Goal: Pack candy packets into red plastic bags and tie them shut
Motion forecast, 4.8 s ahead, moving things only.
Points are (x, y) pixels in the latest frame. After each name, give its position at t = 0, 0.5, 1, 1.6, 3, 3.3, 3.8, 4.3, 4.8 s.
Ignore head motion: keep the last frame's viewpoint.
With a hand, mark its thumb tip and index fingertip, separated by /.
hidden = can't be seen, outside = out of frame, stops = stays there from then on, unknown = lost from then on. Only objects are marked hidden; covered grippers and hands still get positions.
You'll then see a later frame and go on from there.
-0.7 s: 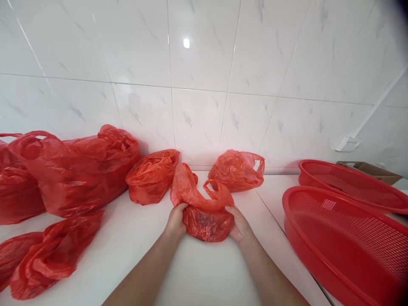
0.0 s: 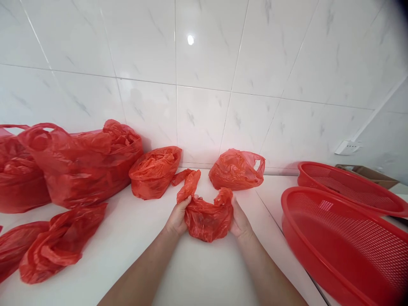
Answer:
red plastic bag: (207, 216) (209, 219) (207, 226) (210, 228) (213, 223) (213, 221) (211, 223) stops
left hand: (193, 196)/(195, 198) (193, 193)/(194, 203) (201, 201)/(199, 196) (213, 209)/(205, 190) (211, 203)/(206, 202) (204, 197)/(202, 201) (202, 196)/(199, 199) (210, 206)/(205, 207) (210, 207)/(205, 207)
right hand: (229, 197)/(221, 197) (222, 197)/(221, 197) (212, 199)/(205, 201) (210, 197)/(209, 199) (217, 200)/(215, 198) (219, 197)/(216, 203) (208, 208)/(209, 195) (216, 204)/(211, 201) (221, 199)/(215, 197)

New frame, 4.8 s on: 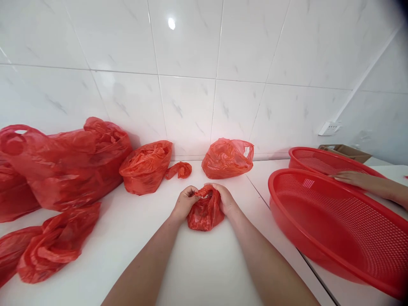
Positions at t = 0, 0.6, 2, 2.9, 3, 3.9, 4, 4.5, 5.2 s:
red plastic bag: (205, 210) (204, 207) (198, 198) (197, 207) (186, 217) outside stops
left hand: (202, 195)/(198, 195) (192, 189)/(189, 191) (196, 199)/(197, 197) unknown
right hand: (212, 187)/(206, 186) (217, 186)/(218, 181) (205, 198)/(204, 202) (207, 195)/(206, 184) (214, 189)/(210, 183) (204, 194)/(202, 197) (204, 193)/(202, 196) (206, 193)/(203, 190) (207, 191)/(208, 183)

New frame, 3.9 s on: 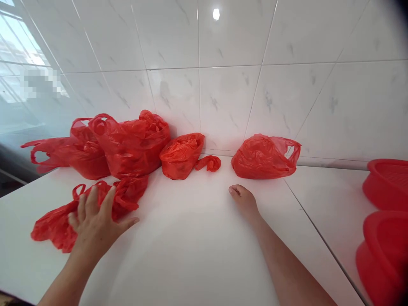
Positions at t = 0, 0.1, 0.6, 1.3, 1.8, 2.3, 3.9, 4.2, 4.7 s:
red plastic bag: (209, 163) (209, 163) (209, 163) (215, 167) (235, 193) (230, 187) (214, 190) (223, 187) (228, 198)
left hand: (137, 210)/(118, 186) (161, 206)/(154, 182) (216, 177)/(216, 168) (217, 183)/(221, 185) (211, 220)/(213, 223) (197, 191)/(197, 190) unknown
right hand: (232, 189)/(229, 192) (232, 189)/(229, 192) (234, 189)/(231, 186) (235, 187)/(238, 179) (243, 189)/(243, 184) (246, 186)/(248, 183) (240, 190)/(240, 187) (256, 184)/(257, 180) (237, 186)/(243, 196)

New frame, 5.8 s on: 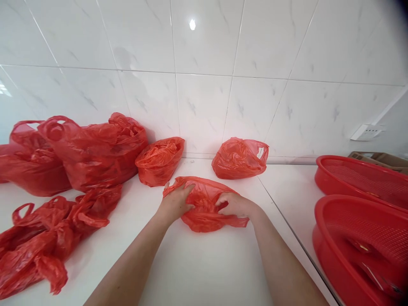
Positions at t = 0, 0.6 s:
left hand: (193, 205)/(197, 187) (194, 209)/(193, 201)
right hand: (221, 213)/(216, 212) (221, 188)/(223, 195)

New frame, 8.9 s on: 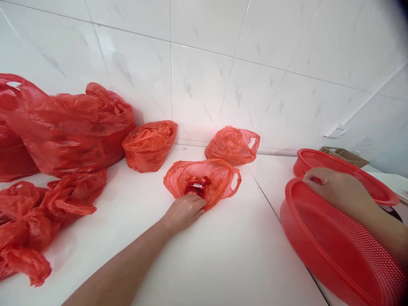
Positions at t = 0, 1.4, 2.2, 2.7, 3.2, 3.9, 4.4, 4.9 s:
red plastic bag: (203, 183) (209, 188) (212, 171) (217, 172) (204, 178) (199, 188) (200, 192) (202, 195)
left hand: (203, 208)/(204, 209) (175, 182)/(167, 174) (159, 134)/(158, 136) (179, 147)/(179, 142) (198, 174)/(195, 166) (181, 170)/(185, 171) (185, 170)/(188, 172) unknown

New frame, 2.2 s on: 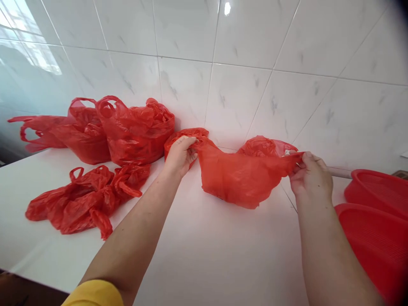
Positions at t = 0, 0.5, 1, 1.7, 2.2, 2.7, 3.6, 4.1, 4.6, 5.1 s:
red plastic bag: (241, 177) (247, 179) (231, 183) (226, 192) (227, 196) (228, 199) (229, 199) (227, 200) (229, 202) (226, 194)
left hand: (198, 138)/(197, 140) (216, 150)/(214, 146) (226, 178)/(224, 170) (210, 173)/(213, 174) (214, 173)/(216, 175) unknown
right hand: (301, 153)/(304, 155) (304, 153)/(295, 156) (244, 175)/(245, 167) (237, 181)/(232, 177) (237, 175)/(228, 181) (225, 181)/(222, 180) (231, 183)/(232, 185) (224, 192)/(224, 184) (230, 185)/(226, 183) (238, 179)/(239, 174)

